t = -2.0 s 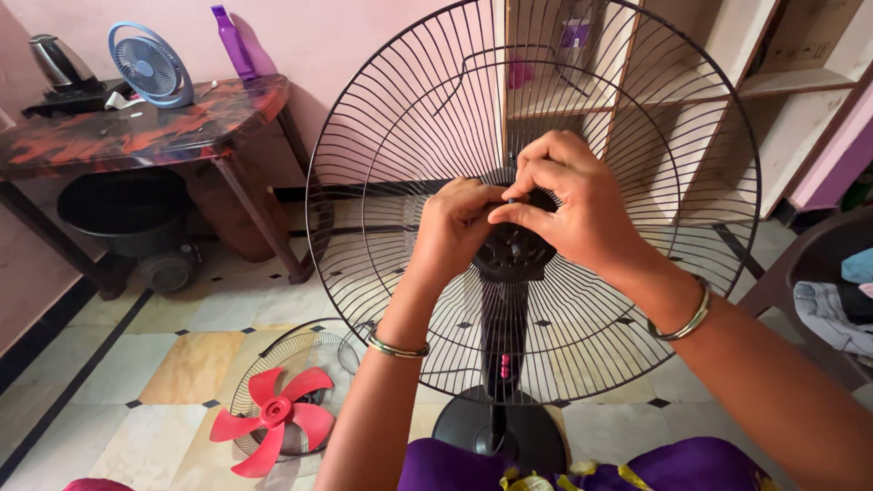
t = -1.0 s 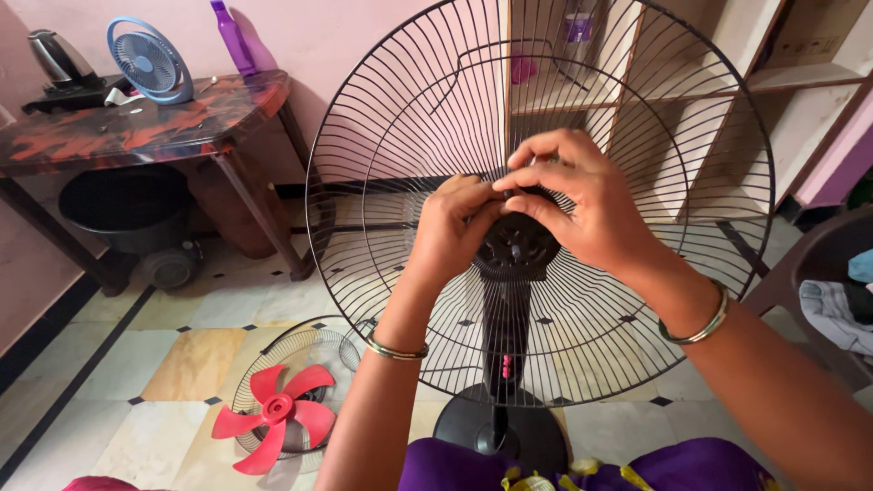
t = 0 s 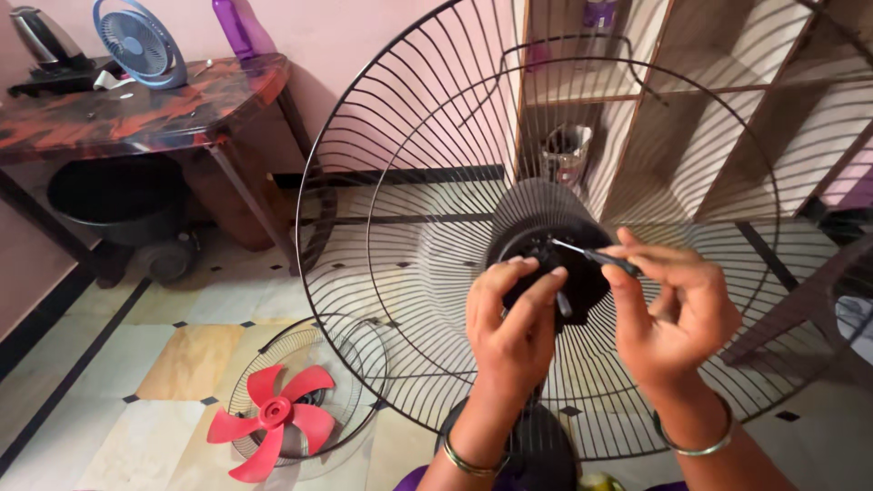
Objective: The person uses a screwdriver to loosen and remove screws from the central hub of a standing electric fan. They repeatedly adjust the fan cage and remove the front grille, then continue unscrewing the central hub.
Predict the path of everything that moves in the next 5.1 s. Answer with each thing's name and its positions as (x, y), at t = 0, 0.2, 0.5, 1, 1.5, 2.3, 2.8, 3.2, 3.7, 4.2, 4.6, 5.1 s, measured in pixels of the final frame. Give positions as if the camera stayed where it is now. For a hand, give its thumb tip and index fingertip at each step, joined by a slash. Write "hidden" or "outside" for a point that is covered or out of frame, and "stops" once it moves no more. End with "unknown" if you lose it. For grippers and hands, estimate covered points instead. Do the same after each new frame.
small screwdriver: (597, 256) (593, 262) (580, 285) (600, 261) (603, 262) (593, 285) (586, 279) (556, 296) (551, 291) (552, 289) (558, 288) (567, 311)
left hand: (546, 290)/(556, 272) (546, 295)/(555, 277) (543, 303)/(561, 285) (549, 303)/(559, 286) (561, 303)/(562, 288) (567, 301)/(565, 289) (549, 305)/(559, 289) (522, 278)/(520, 262) (526, 275)/(525, 246) (524, 279)/(524, 243) (531, 282)/(530, 245) (552, 293)/(551, 274)
right hand: (610, 264)/(644, 258) (606, 273)/(647, 268) (595, 305)/(626, 300) (622, 270)/(656, 261) (628, 270)/(654, 266) (603, 293)/(638, 293) (587, 287)/(619, 282) (555, 326)/(567, 317) (552, 334)/(565, 335) (561, 317)/(576, 327) (563, 313)/(589, 322) (556, 311)/(588, 322)

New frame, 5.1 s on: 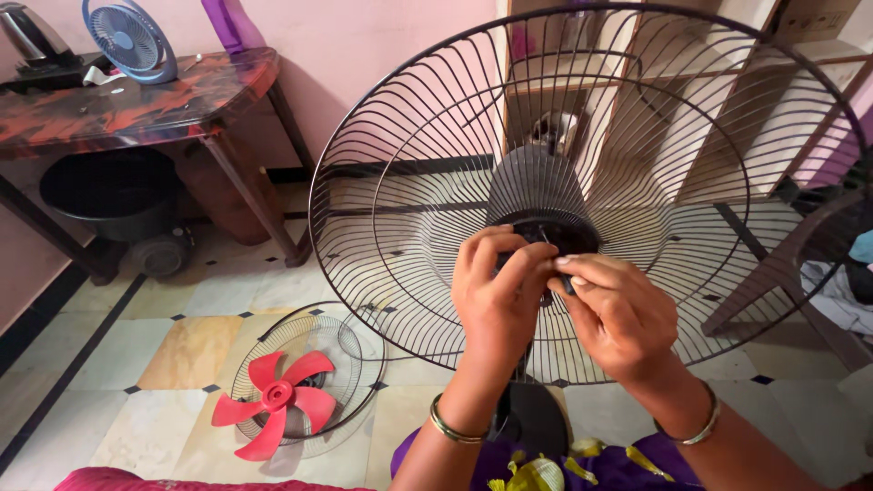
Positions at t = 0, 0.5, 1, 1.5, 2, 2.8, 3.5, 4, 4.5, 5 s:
small screwdriver: (562, 277) (546, 262) (548, 263) (546, 263) (545, 255) (560, 275) (571, 265) (555, 256) stops
left hand: (547, 262)/(547, 245) (541, 275)/(545, 255) (546, 273)/(546, 254) (543, 274)/(549, 250) (548, 276)/(547, 255) (545, 273)/(551, 252) (554, 261)/(538, 204) (551, 251)/(530, 197) (549, 250)/(527, 197) (548, 253)/(533, 238)
right hand: (552, 278)/(581, 285) (572, 315)/(553, 296) (542, 303)/(560, 295) (567, 309)/(549, 292) (558, 317)/(538, 297) (550, 302)/(581, 289) (576, 284)/(595, 274) (560, 288)/(566, 274) (566, 276)/(572, 260) (560, 275)/(568, 262)

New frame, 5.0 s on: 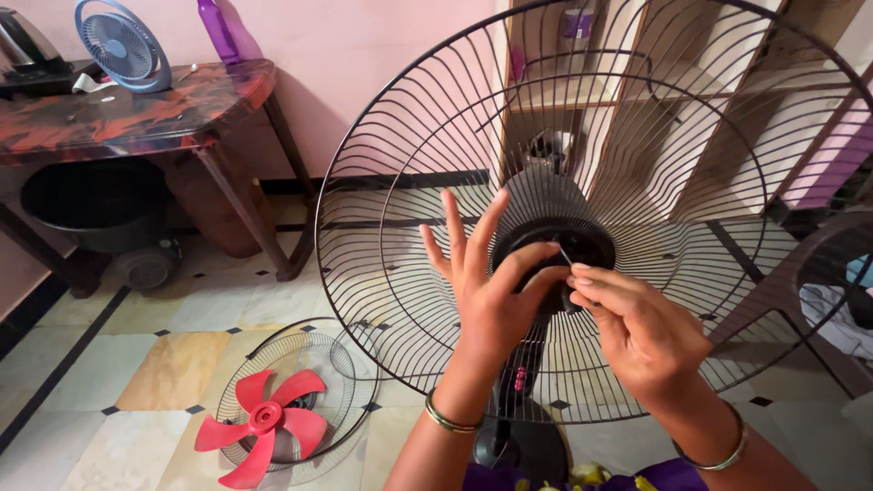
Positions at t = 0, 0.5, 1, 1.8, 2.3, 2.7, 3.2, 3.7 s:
small screwdriver: (569, 263) (571, 275) (563, 281) (594, 272) (616, 208) (598, 227) stops
black pedestal fan with wire cage: (552, 245) (551, 243) (553, 246) (554, 250) (555, 243) (550, 236) (553, 228) (556, 228)
left hand: (564, 264)/(549, 248) (560, 255)/(563, 258) (562, 260)/(557, 258) (568, 263)/(557, 237) (506, 209)/(503, 169) (505, 209)/(499, 169) (507, 206)/(505, 168) (511, 209)/(514, 168)
right hand: (579, 287)/(589, 273) (557, 300)/(586, 282) (563, 302)/(580, 292) (592, 278)/(611, 269) (615, 211)/(622, 200) (597, 224)/(604, 220) (591, 235)/(597, 226) (592, 230)/(601, 222)

